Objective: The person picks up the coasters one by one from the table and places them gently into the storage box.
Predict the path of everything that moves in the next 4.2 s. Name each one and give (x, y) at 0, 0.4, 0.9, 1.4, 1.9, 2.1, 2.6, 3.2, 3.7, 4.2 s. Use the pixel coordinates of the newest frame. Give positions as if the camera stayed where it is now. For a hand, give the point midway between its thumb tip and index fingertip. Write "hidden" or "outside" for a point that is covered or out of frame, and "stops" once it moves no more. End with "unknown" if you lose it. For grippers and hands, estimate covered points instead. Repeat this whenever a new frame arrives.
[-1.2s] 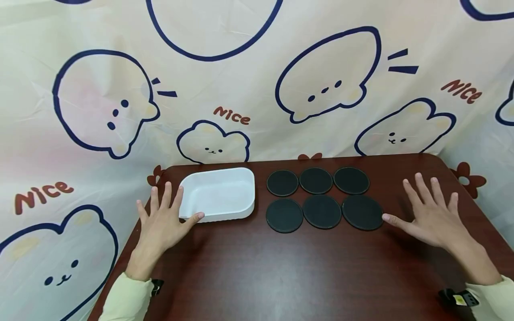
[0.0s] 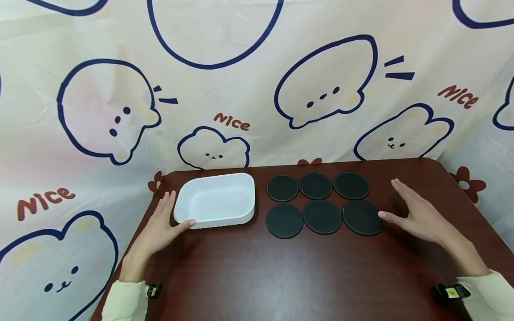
right hand: (380, 196) (373, 194) (369, 195) (364, 198) (359, 207) (358, 210) (360, 209) (364, 209) (367, 208) (369, 203)

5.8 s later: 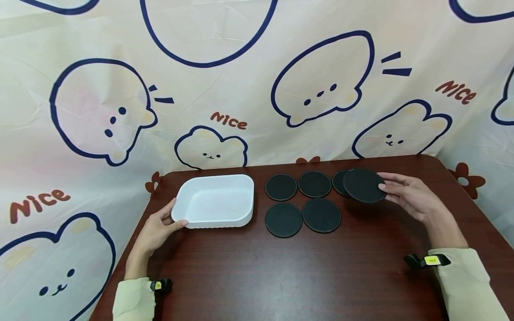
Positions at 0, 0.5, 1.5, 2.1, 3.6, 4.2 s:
round black coaster: (365, 185) (355, 183) (325, 182) (303, 180) (257, 184) (240, 187)
right hand: (374, 179) (365, 177) (334, 174) (312, 174) (268, 178) (252, 182)

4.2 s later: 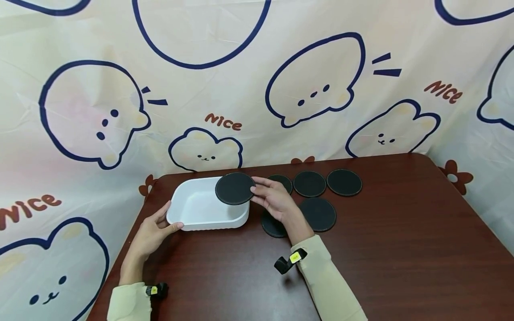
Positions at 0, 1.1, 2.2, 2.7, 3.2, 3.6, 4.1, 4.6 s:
round black coaster: (235, 188) (229, 200) (228, 208) stops
right hand: (247, 182) (232, 191) (255, 190) (277, 187) (297, 185) (310, 182) (336, 177) (361, 179)

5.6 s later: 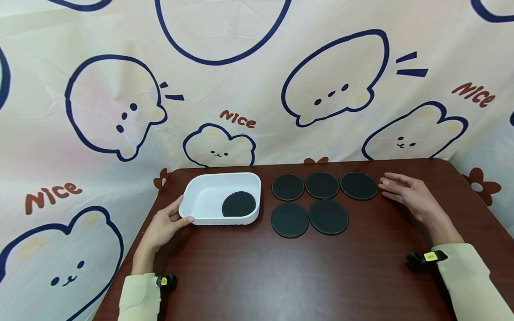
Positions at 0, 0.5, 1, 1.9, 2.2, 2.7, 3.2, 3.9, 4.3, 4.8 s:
round black coaster: (359, 185) (359, 185) (359, 185) (362, 186) (366, 187) (372, 195) (373, 195) (372, 190) (376, 185) (371, 185)
right hand: (379, 178) (368, 170) (357, 174) (361, 177) (368, 176) (374, 183) (376, 184) (379, 181) (383, 179) (379, 179)

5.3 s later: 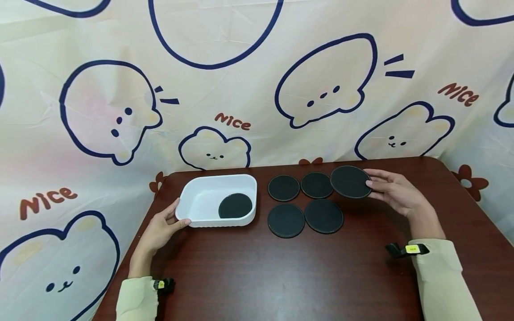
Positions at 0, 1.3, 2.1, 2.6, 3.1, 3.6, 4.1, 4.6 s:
round black coaster: (352, 182) (327, 180) (303, 179) (290, 172) (272, 177) (254, 183) (237, 191) (236, 197)
right hand: (360, 175) (335, 174) (312, 173) (300, 169) (283, 172) (264, 177) (246, 184) (241, 188)

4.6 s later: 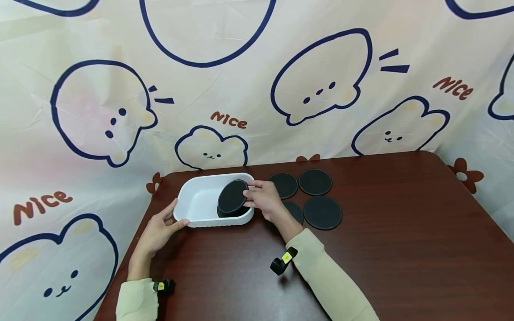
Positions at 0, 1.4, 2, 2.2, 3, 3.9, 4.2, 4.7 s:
right hand: (239, 187) (238, 184) (252, 186) (260, 185) (291, 186) (322, 187) (326, 188) (328, 192)

